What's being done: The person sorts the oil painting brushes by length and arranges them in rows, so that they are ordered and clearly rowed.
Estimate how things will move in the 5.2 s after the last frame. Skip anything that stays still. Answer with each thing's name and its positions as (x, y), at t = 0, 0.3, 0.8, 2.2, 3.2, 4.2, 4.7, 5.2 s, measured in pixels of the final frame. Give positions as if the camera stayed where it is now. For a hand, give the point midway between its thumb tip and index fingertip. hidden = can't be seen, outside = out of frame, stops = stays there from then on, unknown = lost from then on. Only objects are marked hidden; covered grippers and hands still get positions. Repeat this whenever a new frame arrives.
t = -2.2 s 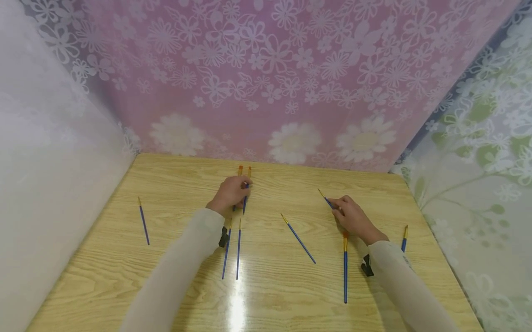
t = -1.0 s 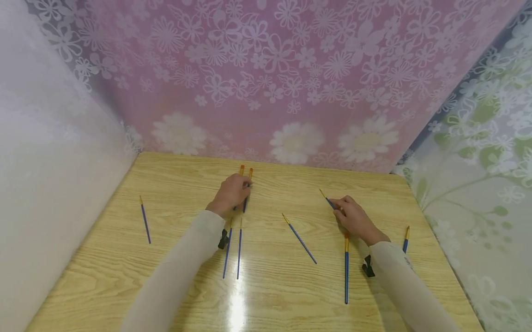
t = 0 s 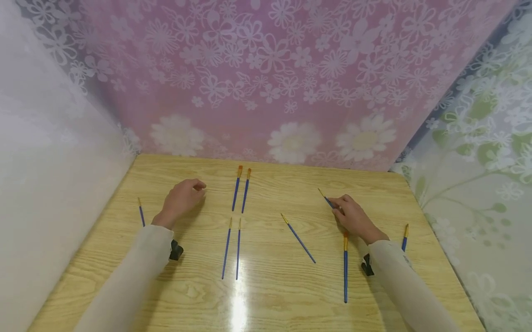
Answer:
thin blue paintbrush: (143, 220) (143, 220) (143, 220) (147, 220) (153, 219) (168, 222) (187, 235) (208, 244)
left hand: (212, 189) (200, 191) (178, 202) (158, 216) (162, 218) (180, 217) (200, 228) (219, 238)

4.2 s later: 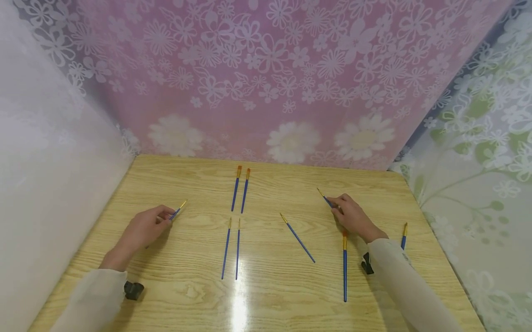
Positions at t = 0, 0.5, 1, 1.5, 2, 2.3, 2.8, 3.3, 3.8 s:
thin blue paintbrush: (167, 222) (187, 235) (207, 244) (216, 249) stops
left hand: (180, 217) (200, 228) (219, 238) (229, 241) stops

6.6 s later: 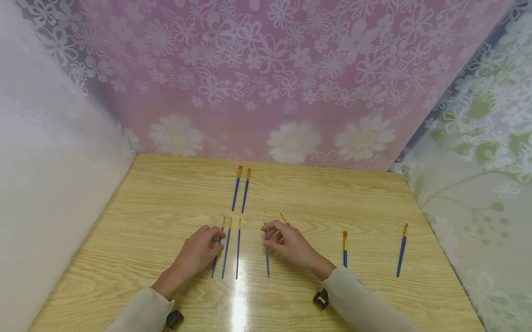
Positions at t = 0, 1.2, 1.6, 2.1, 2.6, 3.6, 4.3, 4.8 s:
thin blue paintbrush: (267, 246) (249, 250) stops
thin blue paintbrush: (288, 224) (288, 224) (288, 224) (288, 224) (288, 224) (288, 224) (300, 239) (301, 237)
right hand: (268, 236) (248, 242) (247, 245) (248, 244) (248, 243) (288, 223) (298, 230) (297, 232)

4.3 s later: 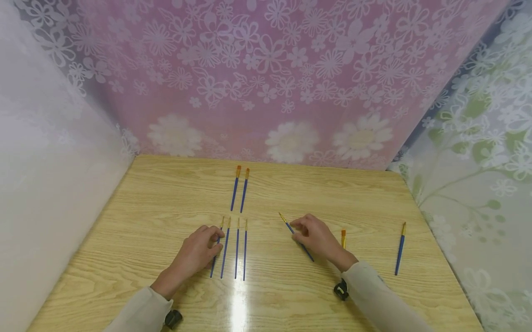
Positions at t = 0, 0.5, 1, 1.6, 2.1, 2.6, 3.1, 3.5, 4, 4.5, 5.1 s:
thin blue paintbrush: (297, 237) (297, 235) (297, 235) (299, 232) (293, 237) (280, 248) (267, 250) (258, 251) (252, 250) stops
right hand: (297, 230) (295, 232) (295, 234) (297, 228) (291, 228) (279, 239) (268, 241) (260, 242) (254, 241) (255, 245) (257, 245)

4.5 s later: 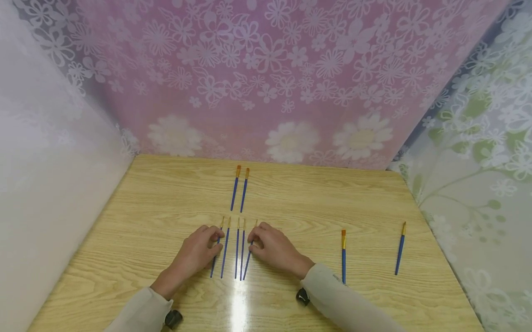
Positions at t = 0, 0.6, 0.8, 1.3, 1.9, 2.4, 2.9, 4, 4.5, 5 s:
blue wide flat paintbrush: (343, 265) (343, 265) (343, 265) (343, 265) (343, 265) (343, 265) (343, 265) (350, 252) (351, 253) (347, 246)
right hand: (255, 244) (257, 245) (257, 245) (264, 238) (302, 231) (325, 232) (339, 241) (340, 242) (346, 250) (344, 241)

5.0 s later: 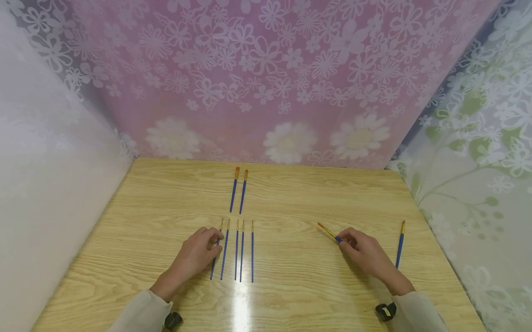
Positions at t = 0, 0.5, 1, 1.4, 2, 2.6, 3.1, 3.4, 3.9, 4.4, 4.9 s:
blue wide flat paintbrush: (346, 245) (332, 237) (314, 224) (300, 217) (283, 207) (272, 198) (262, 192) (258, 191) (254, 191) stops
right hand: (343, 241) (331, 228) (314, 216) (302, 212) (286, 205) (275, 196) (265, 191) (260, 190) stops

